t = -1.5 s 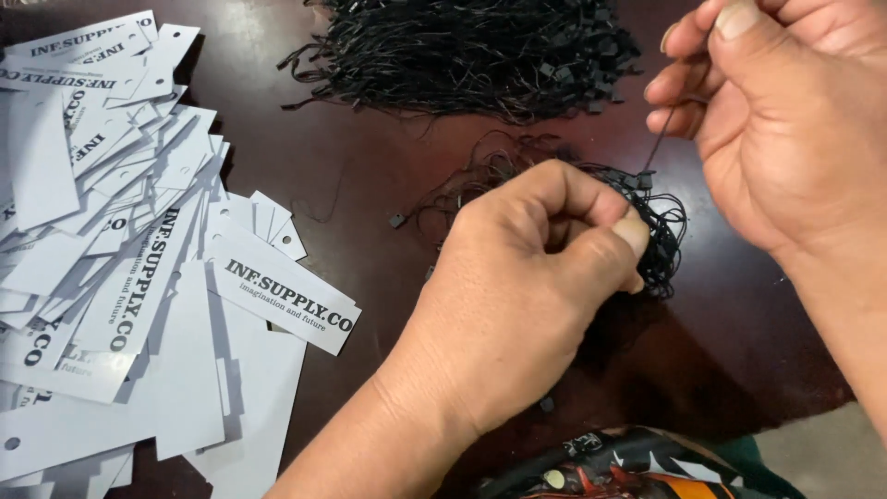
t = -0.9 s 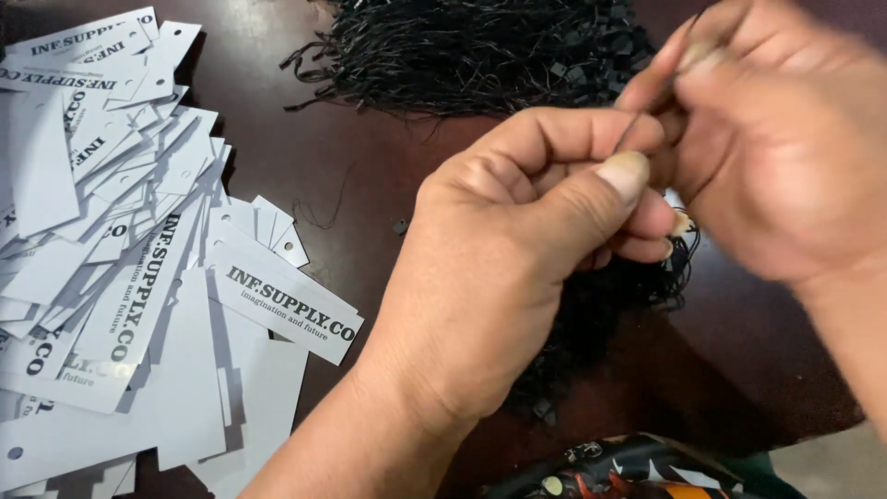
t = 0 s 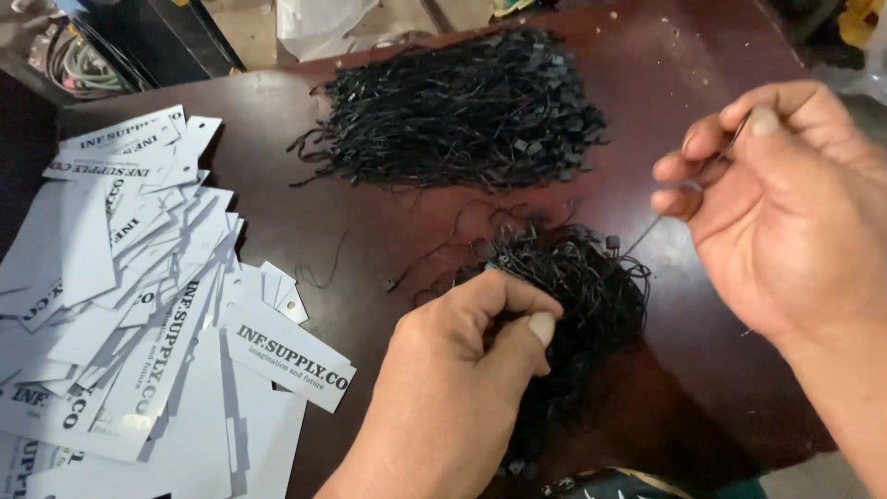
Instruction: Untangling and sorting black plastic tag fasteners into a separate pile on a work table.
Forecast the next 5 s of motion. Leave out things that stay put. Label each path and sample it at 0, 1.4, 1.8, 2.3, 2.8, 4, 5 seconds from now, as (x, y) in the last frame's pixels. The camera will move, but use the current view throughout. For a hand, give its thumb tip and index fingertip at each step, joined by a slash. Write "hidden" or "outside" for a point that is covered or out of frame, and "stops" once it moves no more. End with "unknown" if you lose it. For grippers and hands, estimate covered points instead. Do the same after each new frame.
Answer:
black string tag fastener: (657, 219) (466, 100) hidden hidden hidden hidden hidden
tangled clump of black tag fasteners: (561, 319) (529, 334) (529, 334) (549, 330) (548, 293) (561, 324) (555, 335)
left hand: (520, 312)/(545, 314) (355, 114)/(355, 123) (360, 165)/(340, 111) (523, 300)/(516, 278) (635, 388)/(613, 335) (541, 272)/(533, 284) (542, 295)/(520, 225)
right hand: (769, 81)/(765, 84) (578, 67)/(577, 72) (629, 122)/(620, 102) (614, 302)/(620, 297) (636, 274)/(642, 275) (607, 266)/(611, 264) (538, 259)/(539, 242)

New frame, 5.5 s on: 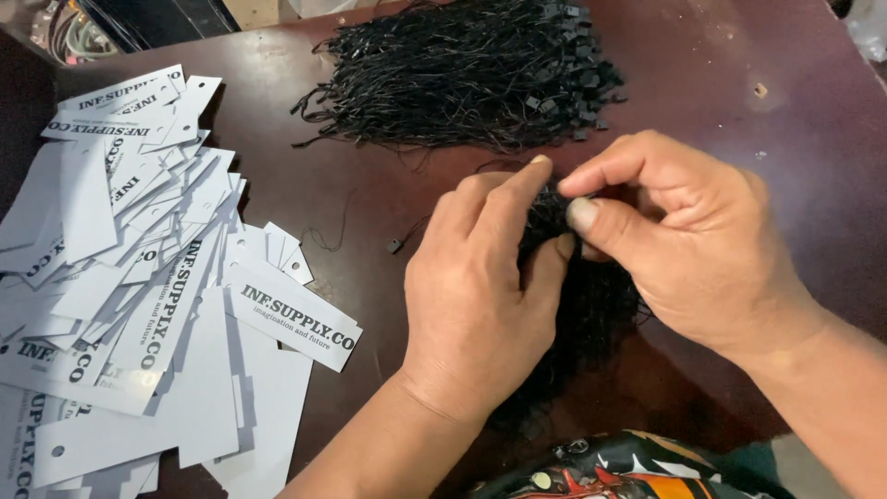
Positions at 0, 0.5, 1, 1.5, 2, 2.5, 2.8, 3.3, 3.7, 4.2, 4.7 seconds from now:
black string tag fastener: hidden (570, 212) (577, 204) (562, 208) (560, 204) (567, 197) (572, 194) (613, 188) (611, 225) (687, 179) (570, 183)
tangled clump of black tag fasteners: (575, 305) (565, 305) (558, 306) (557, 304) (569, 299) (579, 299) (560, 297) (584, 295) (572, 282) (543, 258) (551, 312)
left hand: (551, 241)/(541, 164) (551, 226)/(563, 238) (548, 208)/(551, 232) (525, 210)/(534, 237) (541, 216)/(541, 221) (572, 229)/(548, 167) (535, 216)/(530, 228) (588, 221)/(594, 236) (628, 247)/(624, 214) (617, 278)/(621, 293) (569, 194)/(587, 215)
right hand: (575, 210)/(570, 192) (576, 199)/(584, 213) (598, 188)/(588, 160) (583, 188)/(578, 194) (572, 199)/(573, 210) (579, 185)/(583, 192) (598, 178)/(595, 184) (641, 141)/(639, 162) (627, 222)/(631, 208) (788, 68)/(780, 76) (619, 168)/(605, 180)

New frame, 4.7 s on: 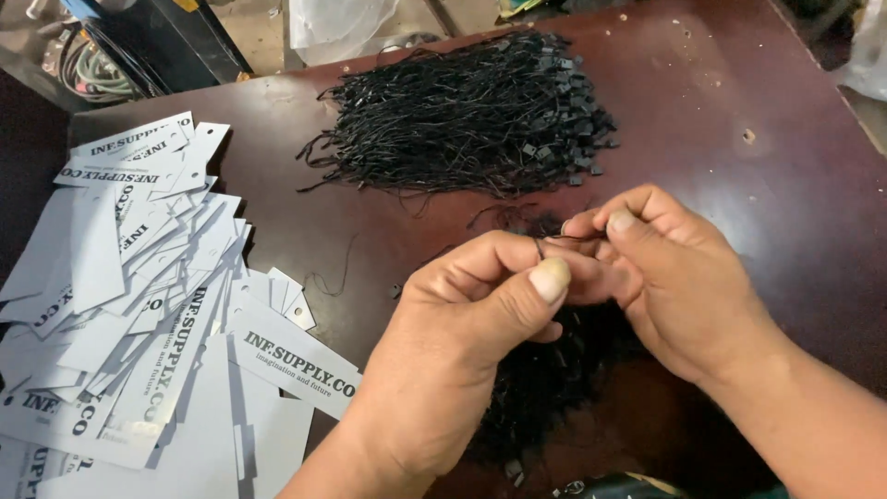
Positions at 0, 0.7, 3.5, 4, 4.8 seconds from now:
black string tag fastener: (565, 238) (592, 263) (477, 103) hidden hidden
tangled clump of black tag fasteners: (547, 353) (547, 353) (547, 353) (547, 353) (553, 329)
left hand: (563, 268)/(581, 285) (546, 290)/(570, 285) (349, 113)/(353, 126) (554, 345)/(513, 289) (516, 363)/(527, 326)
right hand: (613, 216)/(599, 228) (622, 212)/(612, 223) (613, 69)/(655, 81) (598, 306)/(595, 280) (634, 281)/(645, 286)

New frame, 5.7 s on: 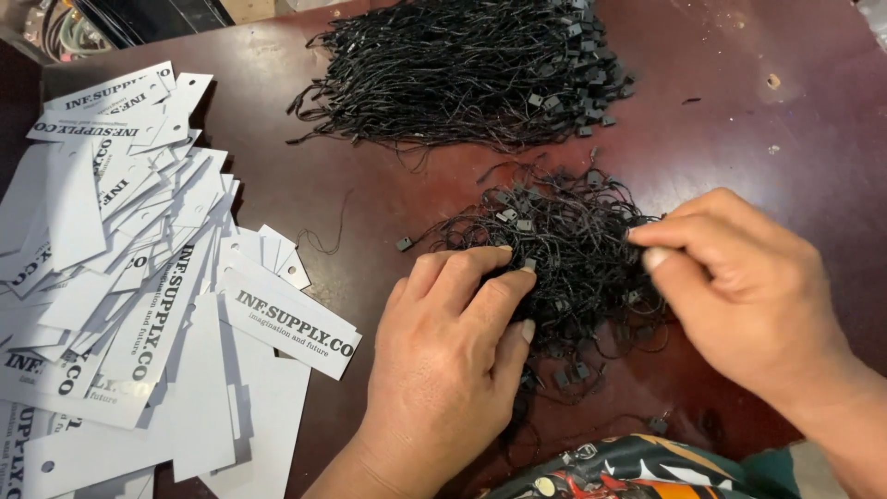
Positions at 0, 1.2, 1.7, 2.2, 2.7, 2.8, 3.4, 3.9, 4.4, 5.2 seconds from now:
tangled clump of black tag fasteners: (561, 270) (565, 267) (568, 267) (569, 269) (576, 275) (535, 262) (576, 281) (579, 303) (570, 312) (564, 278)
left hand: (520, 319)/(528, 277) (522, 318)/(527, 275) (524, 319)/(529, 277) (546, 311)/(529, 239) (604, 281)/(614, 227) (613, 297)/(628, 248) (589, 265)/(583, 273) (590, 235)/(586, 262) (595, 239)/(590, 275) (630, 261)/(626, 200)
right hand: (657, 249)/(638, 233) (676, 245)/(670, 265) (687, 229)/(698, 224) (675, 218)/(666, 216) (639, 285)/(641, 251) (642, 283)/(641, 270) (648, 241)/(616, 230) (590, 271)/(603, 236) (596, 262)/(603, 250) (639, 202)/(643, 216)

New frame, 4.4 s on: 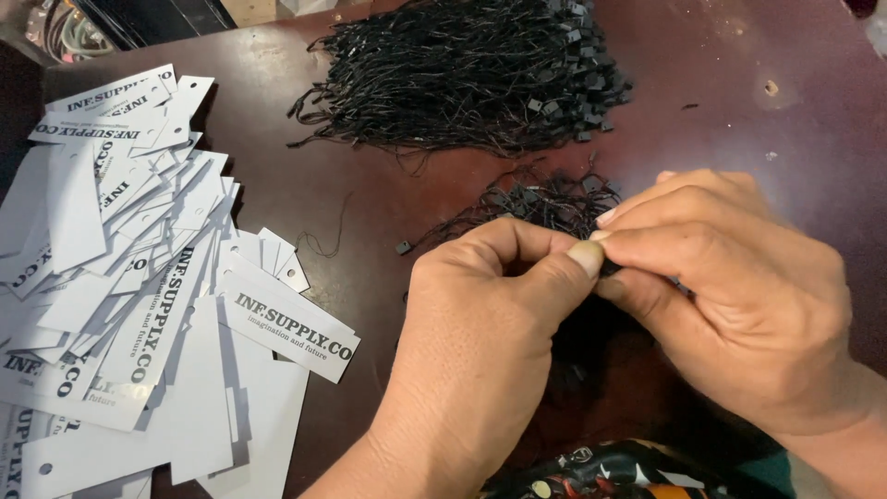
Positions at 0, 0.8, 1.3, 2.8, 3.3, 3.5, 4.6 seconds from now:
black string tag fastener: hidden (632, 239) (643, 255) (588, 228) (607, 228) (600, 230) (608, 230)
tangled clump of black tag fasteners: (568, 316) (562, 281) (553, 276) (566, 312) (581, 295) (582, 308) (589, 303)
left hand: (593, 244)/(587, 280) (627, 267)/(624, 206) (663, 268)/(598, 150) (534, 245)/(551, 257) (622, 255)/(603, 188) (595, 244)/(612, 251) (629, 241)/(612, 228)
right hand: (593, 267)/(601, 255) (637, 208)/(641, 222) (638, 208)/(625, 195) (632, 204)/(617, 204) (615, 219)/(614, 205) (605, 226)/(598, 215) (610, 227)/(604, 222)

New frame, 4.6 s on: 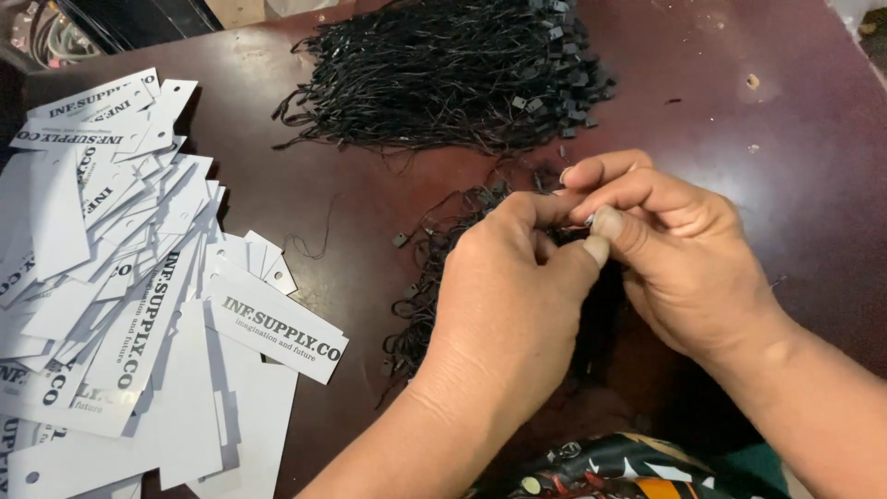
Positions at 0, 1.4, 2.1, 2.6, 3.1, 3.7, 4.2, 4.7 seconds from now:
black string tag fastener: (588, 226) (590, 217) (547, 204) (551, 208) (553, 202) (562, 213) (523, 201) (520, 194)
tangled clump of black tag fasteners: (568, 298) (554, 298) (529, 303) stops
left hand: (606, 236)/(592, 224) (565, 238)/(565, 277) (473, 211)/(443, 230) (475, 231)/(484, 238) (477, 230)/(487, 250) (517, 234)/(530, 249) (428, 241)/(422, 267) (433, 257)/(456, 245)
right hand: (590, 223)/(584, 218) (613, 192)/(598, 171) (605, 187)/(606, 178) (607, 186)/(606, 179) (614, 179)/(616, 172) (589, 197)/(586, 190) (615, 182)/(616, 176) (613, 180)/(612, 174)

